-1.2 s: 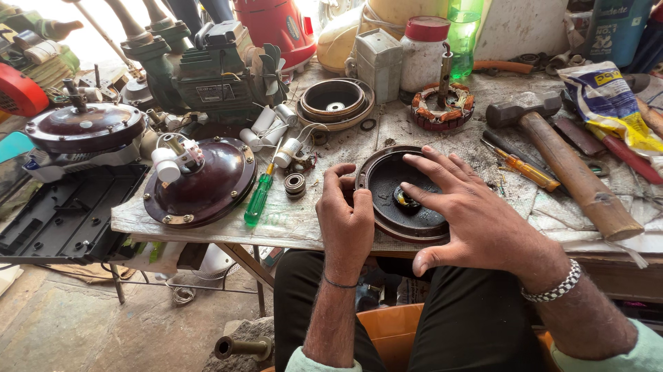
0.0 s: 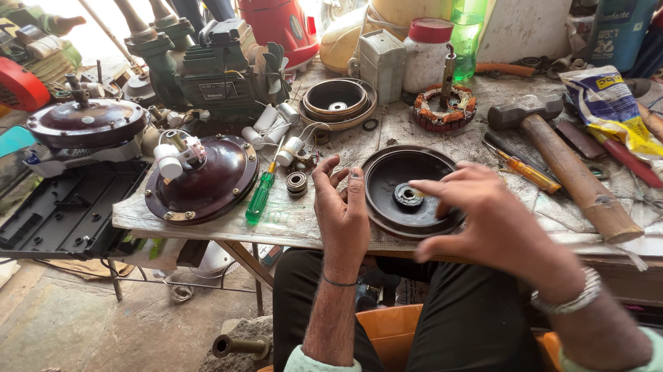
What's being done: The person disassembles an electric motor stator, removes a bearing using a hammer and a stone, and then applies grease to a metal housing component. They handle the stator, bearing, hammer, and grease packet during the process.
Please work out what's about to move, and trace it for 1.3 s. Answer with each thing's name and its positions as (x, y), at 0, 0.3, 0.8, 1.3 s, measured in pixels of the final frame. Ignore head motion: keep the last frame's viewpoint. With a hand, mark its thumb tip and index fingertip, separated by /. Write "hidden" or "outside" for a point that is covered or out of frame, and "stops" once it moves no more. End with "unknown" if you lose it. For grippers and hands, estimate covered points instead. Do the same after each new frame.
left hand: (355, 173)/(338, 160) (358, 183)/(346, 162) (361, 187)/(349, 160) (361, 188)/(348, 161)
right hand: (418, 260)/(412, 181) (417, 256)/(412, 181) (404, 270)/(408, 187) (410, 273)/(409, 187)

